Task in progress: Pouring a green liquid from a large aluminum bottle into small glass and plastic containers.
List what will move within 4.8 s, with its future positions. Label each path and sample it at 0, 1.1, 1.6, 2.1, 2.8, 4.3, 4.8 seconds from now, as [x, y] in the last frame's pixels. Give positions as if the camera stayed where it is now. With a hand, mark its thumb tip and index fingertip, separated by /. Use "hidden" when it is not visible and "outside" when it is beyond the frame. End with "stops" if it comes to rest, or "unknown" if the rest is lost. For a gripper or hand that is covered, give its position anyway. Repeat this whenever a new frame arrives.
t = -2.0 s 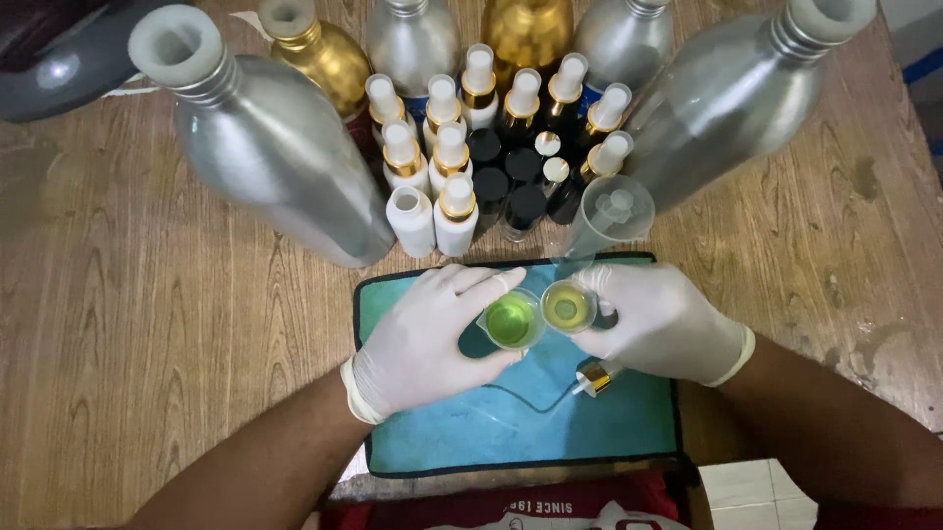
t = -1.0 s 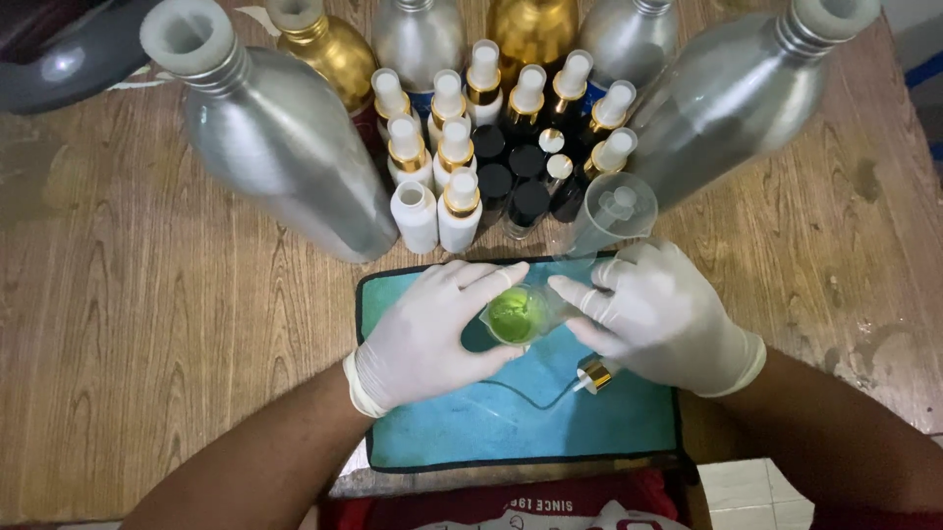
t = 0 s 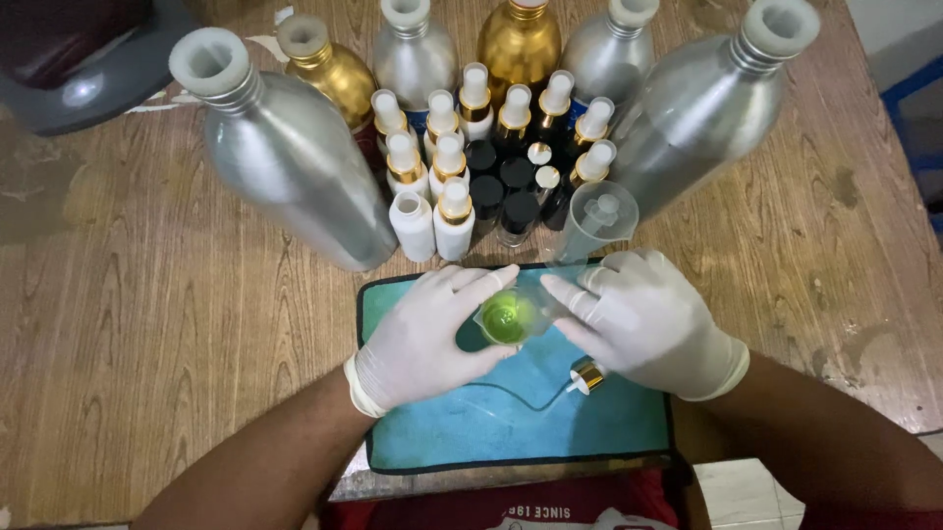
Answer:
small clear plastic measuring cup: [541, 309] [564, 295] [572, 293] [572, 293] [572, 293] hidden hidden
large aluminum bottle: [299, 169] [299, 169] [299, 169] [299, 169] [293, 173] [393, 313] [404, 309]
white plastic bottle cap: [209, 60] [209, 60] [209, 60] [209, 60] [192, 76] [368, 276] [393, 283]
left hand: [510, 351]/[513, 265] [512, 347]/[513, 263] [517, 383]/[522, 307] [285, 219]/[57, 158] [342, 214]/[227, 143] [388, 406]/[361, 207] [324, 322]/[390, 252]
right hand: [562, 324]/[552, 276] [557, 319]/[552, 287] [603, 368]/[619, 328] [654, 384]/[660, 302] [611, 318]/[618, 250] [429, 381]/[402, 215] [425, 378]/[390, 213]

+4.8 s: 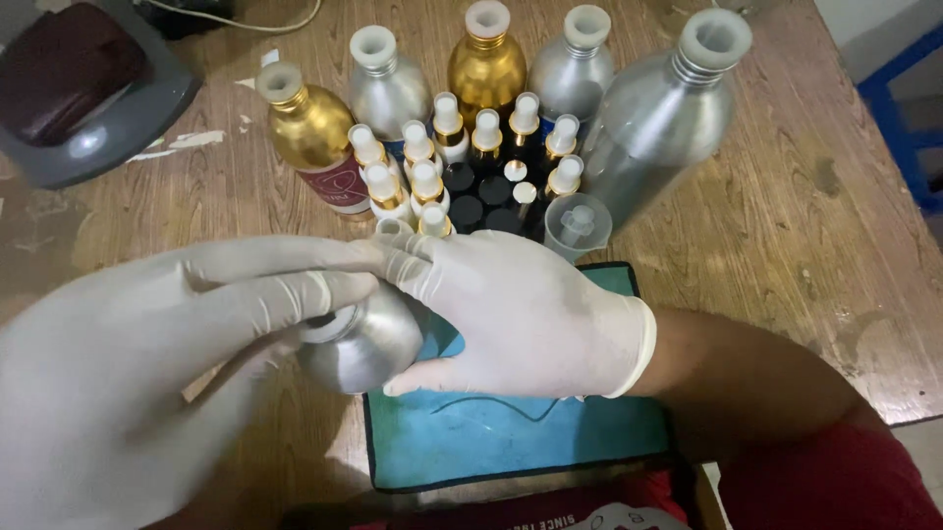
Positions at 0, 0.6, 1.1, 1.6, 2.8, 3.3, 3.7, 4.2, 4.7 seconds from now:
large aluminum bottle: [368, 333] [362, 335] [361, 343] [359, 343] [360, 341] [367, 349] [357, 339] [343, 325] [357, 319]
white plastic bottle cap: [330, 314] [309, 307] [310, 315] [307, 310] [292, 307] [337, 328] [406, 338] [614, 318] [585, 308]
left hand: [292, 351]/[348, 280] [306, 363]/[326, 278] [290, 359]/[336, 276] [290, 364]/[332, 262] [333, 352]/[291, 248] [336, 348]/[329, 314] [420, 392]/[402, 375] [344, 395]/[274, 188] [370, 419]/[308, 251]
right hand: [394, 397]/[350, 243] [395, 402]/[361, 245] [397, 404]/[364, 250] [395, 406]/[363, 252] [390, 404]/[359, 249] [393, 414]/[339, 243] [448, 423]/[428, 303] [617, 345]/[597, 312] [575, 322]/[582, 308]

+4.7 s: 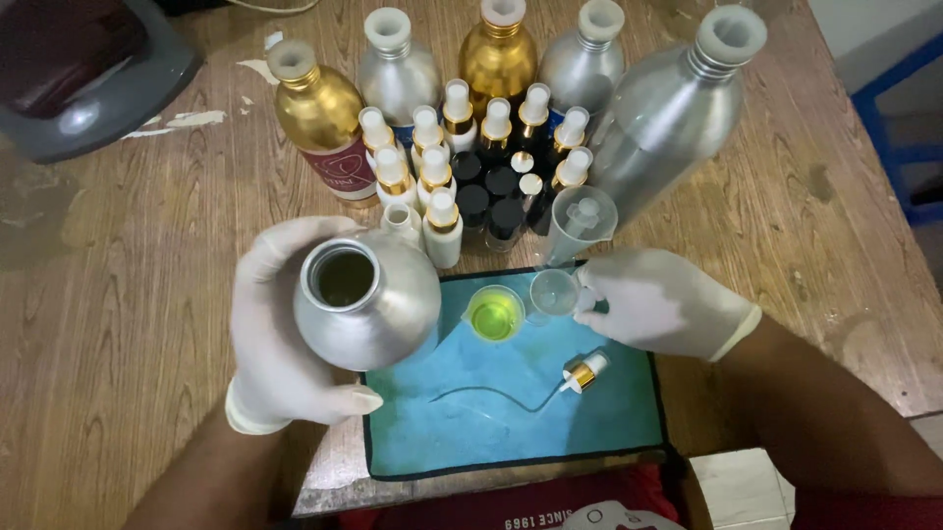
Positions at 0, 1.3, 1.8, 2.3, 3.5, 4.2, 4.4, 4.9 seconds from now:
large aluminum bottle: [368, 302] [388, 307] [423, 317] [417, 316] [404, 311] stops
left hand: [379, 403]/[320, 231] [437, 379]/[364, 227] [448, 377]/[431, 241] [449, 379]/[455, 246] [454, 375]/[466, 248] [451, 373]/[469, 245] [451, 373]/[469, 246] [453, 365]/[472, 239]
right hand: [582, 315]/[589, 302] [551, 326]/[555, 291] [550, 326]/[552, 295] [547, 331]/[552, 290] [545, 333]/[543, 292] stops

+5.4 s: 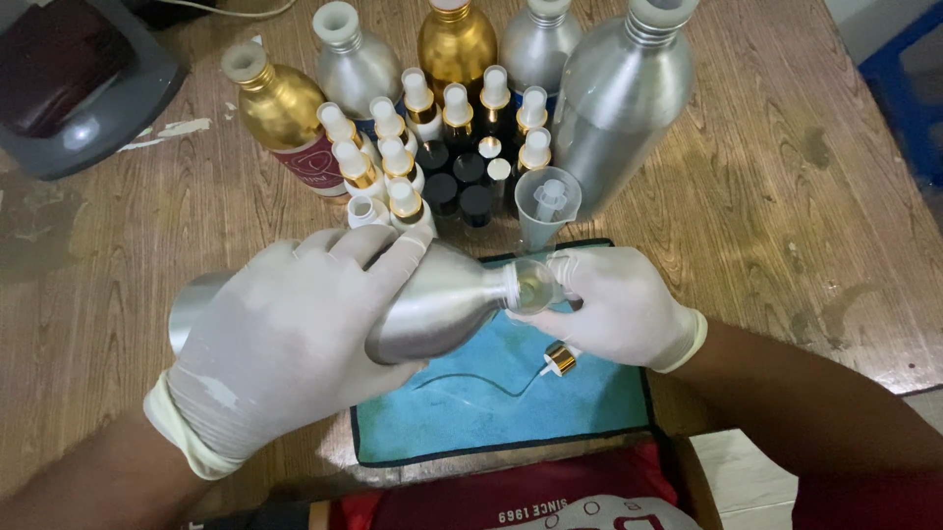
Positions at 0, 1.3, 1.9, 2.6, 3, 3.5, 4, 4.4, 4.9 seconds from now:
small clear plastic measuring cup: [535, 286] [534, 287] [502, 288] [499, 291] [531, 276] [530, 276] [522, 280] [522, 280] hidden
large aluminum bottle: [355, 308] [376, 309] [367, 324] [352, 307] [346, 301] [346, 301] [305, 309] [349, 312] [357, 325]
white plastic bottle cap: hidden hidden hidden hidden hidden hidden [565, 297] [636, 302] [337, 274]
left hand: [415, 363]/[421, 229] [418, 366]/[417, 233] [414, 383]/[353, 241] [390, 389]/[327, 233] [383, 383]/[315, 229] [382, 383]/[310, 228] [358, 393]/[280, 235] [376, 396]/[317, 236] [384, 406]/[368, 234]
right hand: [514, 319]/[512, 280] [513, 317]/[509, 281] [513, 313]/[512, 271] [523, 306]/[510, 265] [528, 302]/[521, 261] [526, 308]/[517, 264] [557, 310]/[569, 297] [643, 334]/[630, 311] [364, 317]/[323, 256]

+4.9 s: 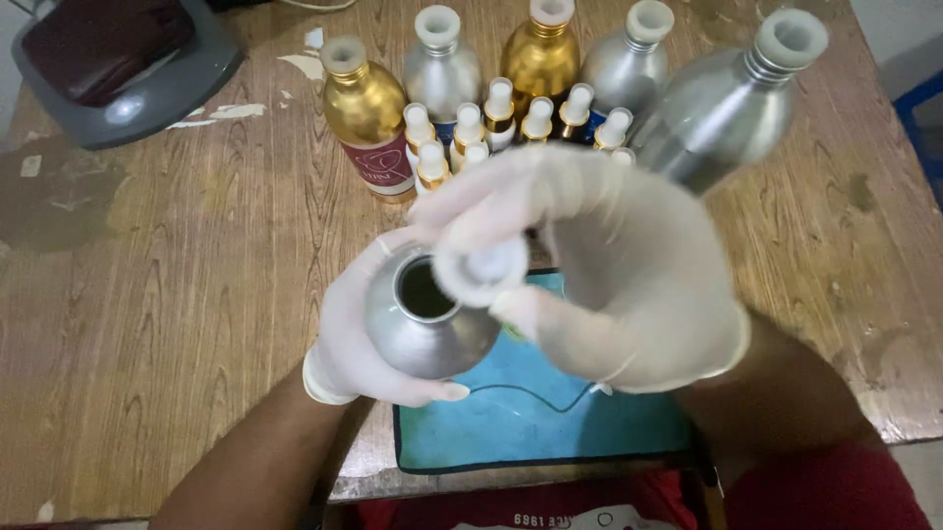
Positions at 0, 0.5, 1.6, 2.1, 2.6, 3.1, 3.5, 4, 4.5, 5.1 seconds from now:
large aluminum bottle: [429, 317] [421, 322] [411, 324] [410, 326] [410, 323] [411, 317] [413, 316] [412, 322] [409, 334] [409, 331]
white plastic bottle cap: [482, 265] [411, 288] stops
left hand: [451, 400]/[445, 228] [443, 407]/[472, 214] [434, 395]/[425, 268] [429, 402]/[424, 269] [431, 409]/[439, 260] [443, 359]/[439, 232] [433, 379]/[427, 261] [429, 407]/[435, 287] [435, 404]/[433, 275] [434, 407]/[445, 278]
right hand: [500, 309]/[474, 246] [407, 346]/[429, 299] [424, 362]/[374, 223] [415, 331]/[368, 232] [410, 321]/[364, 227] [392, 335]/[365, 215] [400, 348]/[362, 221] [410, 328]/[360, 248] [441, 298]/[375, 282] [413, 313]/[360, 246]

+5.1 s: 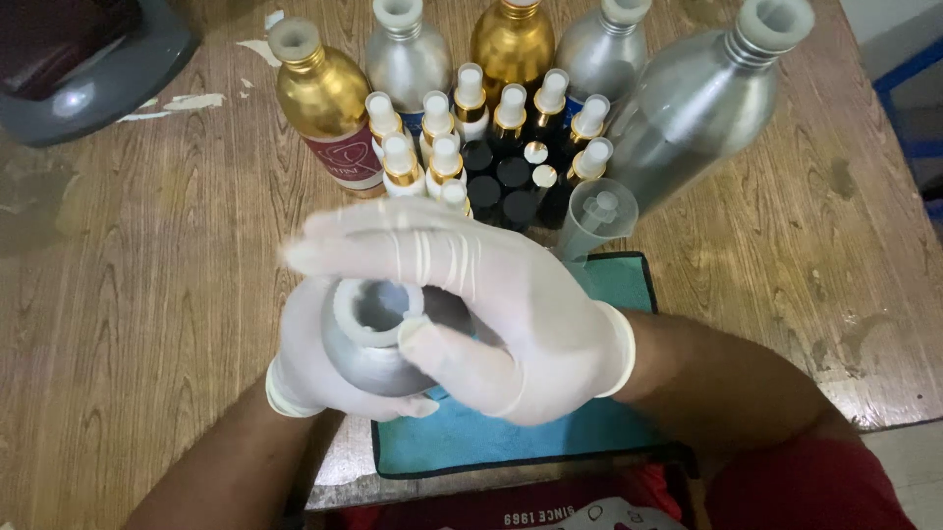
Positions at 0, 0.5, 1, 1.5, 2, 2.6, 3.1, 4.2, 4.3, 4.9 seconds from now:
large aluminum bottle: [389, 339] [382, 345] [393, 313] [264, 199] [293, 167] [298, 169] [292, 166] stops
white plastic bottle cap: [377, 308] [374, 312] [371, 292] [175, 108] [210, 76] [226, 72] [208, 70] stops
large aluminum bottle: [691, 113] [691, 113] [691, 113] [691, 113] [683, 116] [761, 144] [711, 243] [762, 281] [749, 280] [791, 287]
white plastic bottle cap: [775, 19] [775, 19] [775, 19] [775, 19] [755, 20] [884, 29] [826, 189] hidden outside hidden
left hand: [417, 416]/[426, 281] [422, 403]/[433, 262] [415, 400]/[361, 235] [338, 243]/[206, 145] [358, 204]/[231, 131] [354, 200]/[210, 118] [459, 239]/[444, 124] [769, 223]/[868, 155] [828, 227]/[858, 97] [751, 210]/[882, 162]
right hand: [386, 328]/[324, 258] [393, 334]/[327, 292] [482, 313]/[445, 97] [703, 140]/[852, 4] [630, 166]/[712, 37] [714, 168]/[773, 83] [702, 291]/[738, 179] [672, 300]/[725, 180] [665, 303]/[697, 229] [660, 295]/[748, 148]

